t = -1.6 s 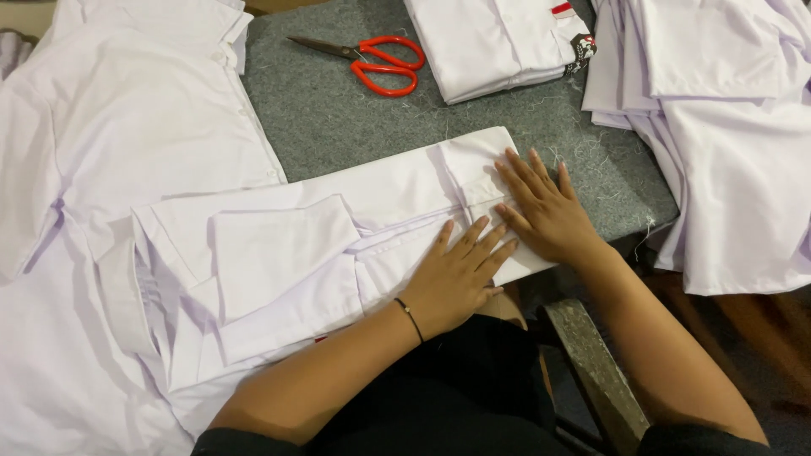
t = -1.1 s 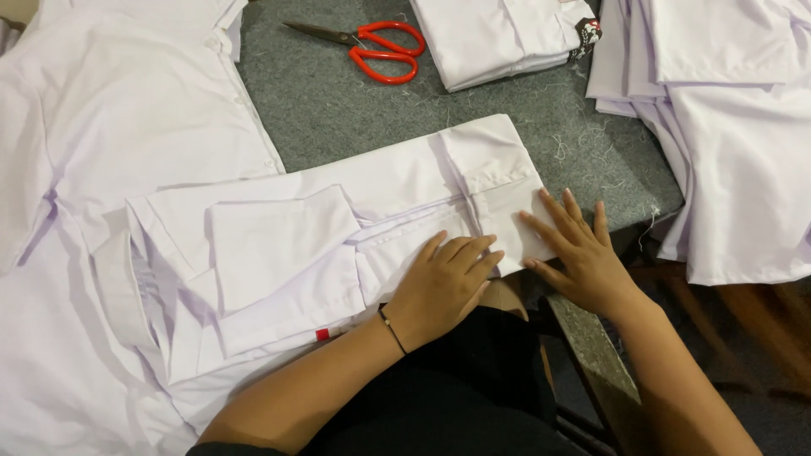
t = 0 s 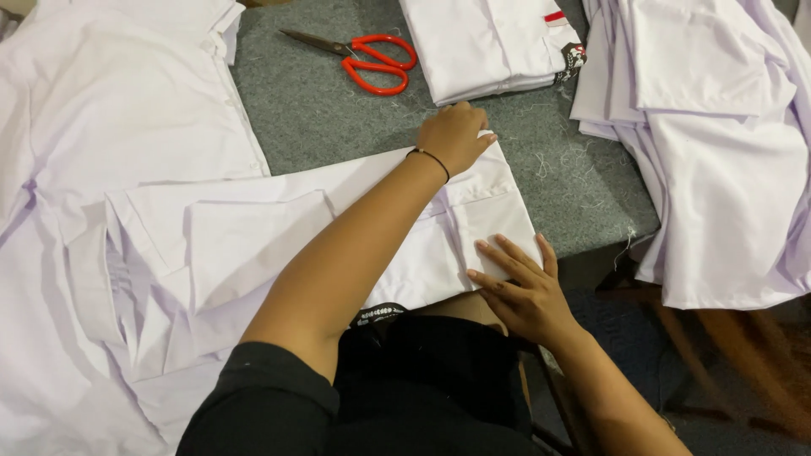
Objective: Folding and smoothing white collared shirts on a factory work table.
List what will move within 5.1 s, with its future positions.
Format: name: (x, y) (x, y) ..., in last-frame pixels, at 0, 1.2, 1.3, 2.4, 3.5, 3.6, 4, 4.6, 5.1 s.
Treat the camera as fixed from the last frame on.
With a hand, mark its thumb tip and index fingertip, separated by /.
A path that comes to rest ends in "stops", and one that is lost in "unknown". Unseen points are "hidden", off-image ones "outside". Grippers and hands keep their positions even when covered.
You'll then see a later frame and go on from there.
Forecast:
left hand: (489, 137)/(479, 129) (483, 148)/(482, 146) (480, 146)/(482, 144) (472, 199)/(468, 195) (466, 192)/(465, 186) (457, 196)/(460, 191) (448, 195)/(453, 192) (443, 195)/(456, 188) (443, 203)/(452, 202)
right hand: (480, 289)/(467, 277) (492, 197)/(492, 195) (491, 197)/(492, 196) (511, 194)/(507, 179) (495, 195)/(496, 184) (490, 202)/(488, 192) (479, 214)/(477, 202) (485, 217)/(482, 209) (507, 185)/(505, 167)

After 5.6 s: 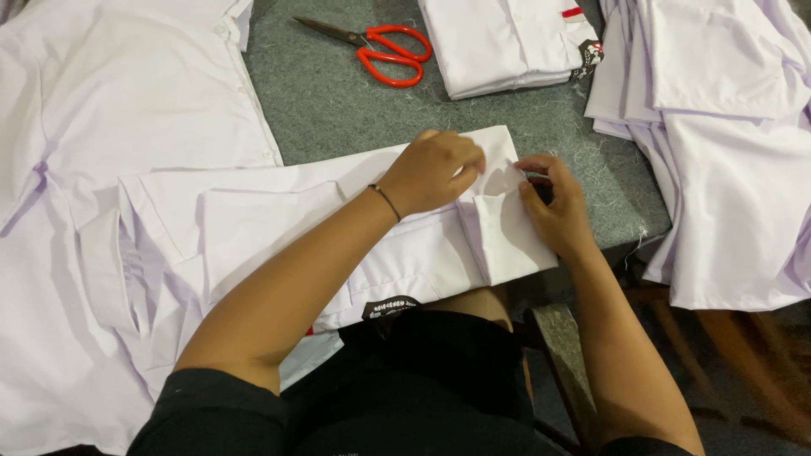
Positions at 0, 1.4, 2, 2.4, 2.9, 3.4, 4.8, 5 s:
white collared shirt: (317, 222) (316, 226) (337, 236) (449, 200) (427, 197) (375, 193) (358, 199) (359, 196)
left hand: (470, 172)/(477, 173) (486, 210)/(485, 203) (466, 258)/(473, 228) (490, 274)/(502, 232) (491, 198)/(508, 158) (332, 181)/(343, 198) (303, 220)/(303, 184) (305, 216)/(302, 176)
right hand: (523, 184)/(521, 164) (515, 187)/(523, 167) (515, 182)/(523, 185) (618, 142)/(633, 154) (546, 127)/(557, 81) (340, 217)/(326, 158) (398, 265)/(380, 261) (399, 262)/(383, 260)

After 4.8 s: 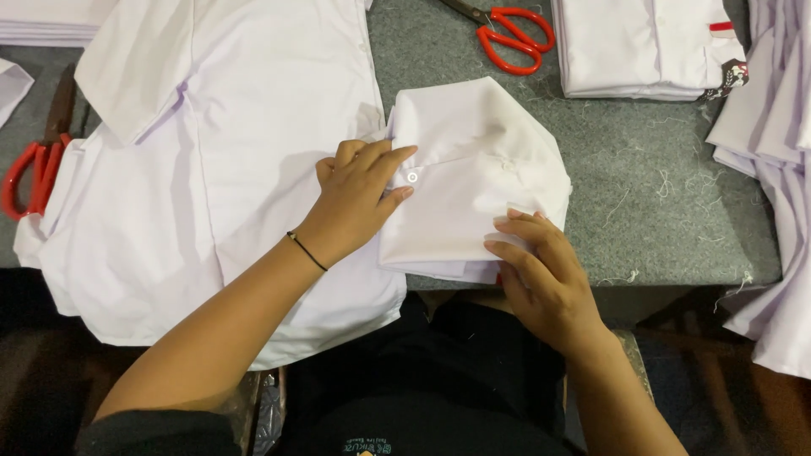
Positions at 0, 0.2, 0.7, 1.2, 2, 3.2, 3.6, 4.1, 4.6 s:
white collared shirt: (471, 180) (473, 177) (471, 180) (470, 183) (478, 193) stops
left hand: (406, 189)/(412, 154) (409, 185)/(413, 145) (404, 196)/(407, 155) (409, 195)/(408, 157) (442, 206)/(440, 156) (522, 251)/(560, 210) (557, 295)/(591, 275) (527, 281)/(537, 231) (416, 282)/(460, 265)
right hand: (500, 254)/(487, 246) (502, 251)/(489, 246) (505, 253)/(490, 254) (517, 240)/(528, 209) (577, 274)/(579, 234) (535, 133)/(547, 130) (534, 131)/(548, 136) (497, 81)/(483, 110) (491, 125)/(479, 135)

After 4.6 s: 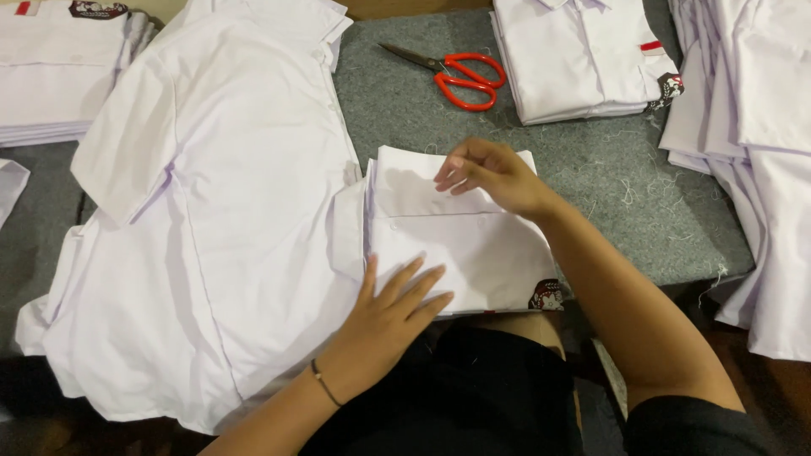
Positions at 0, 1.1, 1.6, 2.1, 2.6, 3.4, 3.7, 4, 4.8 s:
white collared shirt: (456, 231) (500, 182) (470, 219) (471, 221) (468, 212) stops
left hand: (408, 317)/(446, 295) (398, 224)/(327, 137) (394, 234)/(379, 181) (395, 162)/(391, 146) (394, 147)/(395, 134) (382, 129)/(398, 112) (379, 128)/(391, 106) (380, 130)/(389, 111) (381, 129)/(392, 116)
right hand: (454, 163)/(446, 173) (613, 136)/(590, 140) (518, 174)/(526, 147) (500, 139)/(501, 117) (503, 125)/(493, 104) (496, 120)/(487, 113) (502, 118)/(491, 107) (513, 116)/(502, 100) (510, 114)/(495, 102)

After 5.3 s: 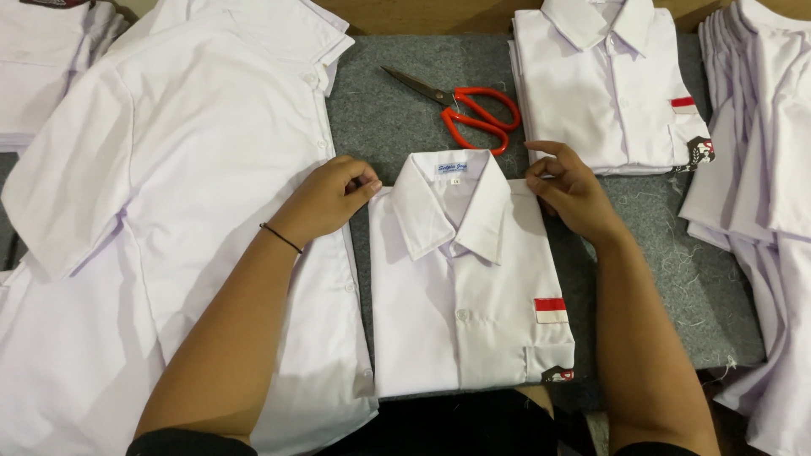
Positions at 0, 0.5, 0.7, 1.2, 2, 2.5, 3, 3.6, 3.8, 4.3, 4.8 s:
left hand: (374, 186)/(374, 186) (374, 180)/(372, 191) (373, 185)/(368, 193) (374, 189)/(372, 183) (370, 193)/(371, 183) (371, 195)/(373, 183) (479, 274)/(468, 210) (472, 278)/(461, 211) (474, 277)/(470, 208) (468, 282)/(466, 208) (479, 332)/(473, 259)
right hand: (532, 181)/(529, 144) (533, 180)/(526, 147) (529, 180)/(523, 150) (534, 181)/(529, 149) (534, 186)/(533, 149) (533, 193)/(530, 155) (465, 216)/(477, 170) (461, 216)/(473, 165) (470, 209)/(478, 159) (472, 214)/(467, 167) (470, 282)/(482, 226)

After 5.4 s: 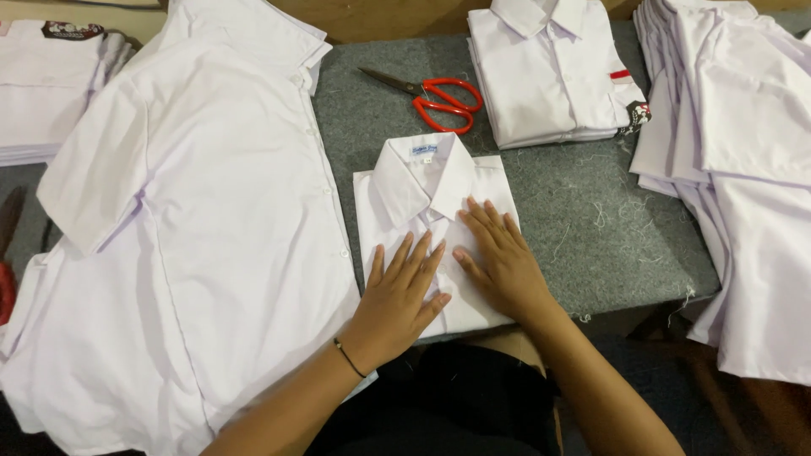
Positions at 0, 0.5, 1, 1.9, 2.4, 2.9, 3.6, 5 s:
right hand: (453, 255)/(460, 213) (454, 245)/(459, 214) (455, 243)/(458, 213) (451, 242)/(455, 212) (465, 238)/(468, 217) (508, 248)/(521, 216) (498, 275)/(507, 239) (464, 225)/(456, 214)

